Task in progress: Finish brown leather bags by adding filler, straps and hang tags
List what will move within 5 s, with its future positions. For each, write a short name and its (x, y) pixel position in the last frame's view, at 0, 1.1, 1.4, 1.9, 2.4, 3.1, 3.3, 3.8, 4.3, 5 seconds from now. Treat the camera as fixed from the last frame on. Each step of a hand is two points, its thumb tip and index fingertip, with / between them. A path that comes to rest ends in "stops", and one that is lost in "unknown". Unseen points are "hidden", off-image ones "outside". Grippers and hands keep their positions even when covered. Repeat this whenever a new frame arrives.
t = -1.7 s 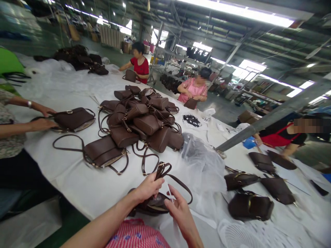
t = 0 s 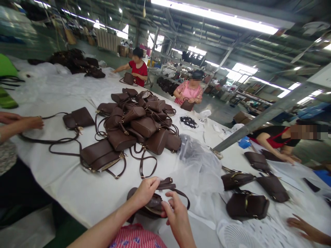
brown leather handbag: (149, 205) (149, 202) (152, 201) (158, 204) (158, 204) (161, 193) (160, 192) (157, 193) (156, 194) (160, 191)
white paper strip: (164, 196) (166, 200) (168, 197) (169, 200) (175, 196) (170, 184) (169, 180) (164, 190) (162, 190) (169, 190)
left hand: (162, 180)/(164, 187) (163, 190)/(164, 192) (163, 195)/(165, 197) (167, 192)/(168, 194) (169, 217)/(170, 209) (157, 185)/(158, 188) (155, 195)/(158, 197) (158, 201)/(159, 201) (161, 205)/(160, 204) (160, 200)/(159, 200)
right hand: (162, 199)/(163, 197) (166, 192)/(167, 201) (167, 193)/(168, 197) (171, 188)/(170, 192) (183, 174)/(181, 181) (169, 183)/(171, 187) (167, 179)/(169, 184) (161, 190)/(161, 190) (161, 190)/(159, 188) (167, 190)/(167, 191)

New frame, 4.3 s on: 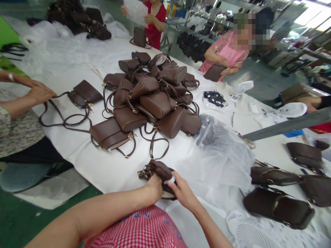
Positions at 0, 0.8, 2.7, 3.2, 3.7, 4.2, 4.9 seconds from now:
brown leather handbag: (163, 180) (169, 181) (165, 189) (168, 189) (172, 193) (170, 192) (173, 192)
white paper strip: (171, 181) (179, 184) hidden hidden hidden hidden hidden
left hand: (169, 190)/(167, 188) (168, 191)/(166, 190) (162, 193)/(162, 192) (165, 195)/(164, 195) (165, 197)/(166, 197) (167, 181)/(170, 179) (166, 172)/(170, 172)
right hand: (170, 182)/(168, 179) (176, 184)/(176, 183) unknown

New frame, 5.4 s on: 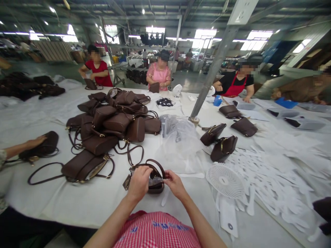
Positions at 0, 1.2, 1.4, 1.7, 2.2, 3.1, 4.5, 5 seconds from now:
brown leather handbag: (152, 180) (151, 180) (149, 182) (149, 184) (147, 183) (148, 183) (163, 187) (166, 182)
left hand: (147, 175)/(153, 172) (145, 162)/(144, 163) (144, 160)/(141, 163) (143, 164)/(142, 165) (155, 191)/(158, 192) (160, 191)/(159, 193) (150, 180)/(147, 184) (152, 189)/(158, 187)
right hand: (164, 180)/(161, 176) (161, 185)/(163, 183) (158, 190)/(161, 188) (158, 190)/(162, 187) (159, 191)/(161, 187) (162, 194)/(161, 187) (180, 189)/(180, 189) (179, 179)/(181, 176)

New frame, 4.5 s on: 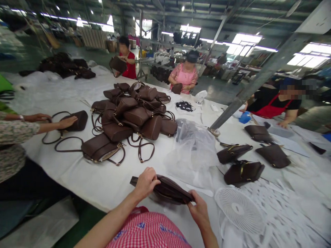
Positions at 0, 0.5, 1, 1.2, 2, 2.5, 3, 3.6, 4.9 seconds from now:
brown leather handbag: (170, 191) (174, 188) (175, 184) (177, 185) (179, 185) (176, 186) (176, 186) (180, 183) (182, 185)
left hand: (159, 180)/(155, 183) (160, 190)/(165, 190) (166, 188)/(164, 188) (166, 189)/(168, 184) (173, 194)/(175, 191) (167, 197)/(169, 190) (170, 204)/(172, 193) (173, 201)/(176, 191) (170, 194)/(178, 191)
right hand: (186, 199)/(187, 199) (188, 189)/(190, 186) (170, 179)/(170, 187) (174, 184)/(172, 188) (179, 195)/(177, 193) (176, 191)/(175, 192) (176, 193)/(174, 195) (177, 198)/(176, 196) (180, 191)/(178, 193)

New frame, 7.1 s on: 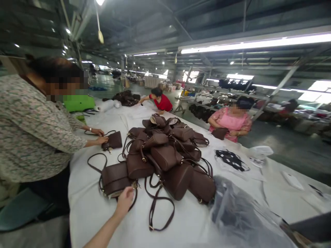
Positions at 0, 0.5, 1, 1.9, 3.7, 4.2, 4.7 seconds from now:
brown leather handbag: (139, 164) (138, 165) outside outside hidden hidden outside
translucent plastic bag of tags: (243, 217) (243, 217) (243, 217) (243, 217) hidden hidden outside
left hand: (133, 189)/(133, 190) (136, 169)/(133, 167) outside (137, 245)/(136, 244) unknown

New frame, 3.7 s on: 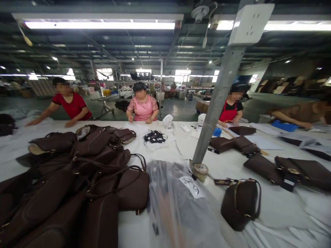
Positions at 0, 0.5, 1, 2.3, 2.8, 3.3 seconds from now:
translucent plastic bag of tags: hidden hidden outside (178, 245) outside outside

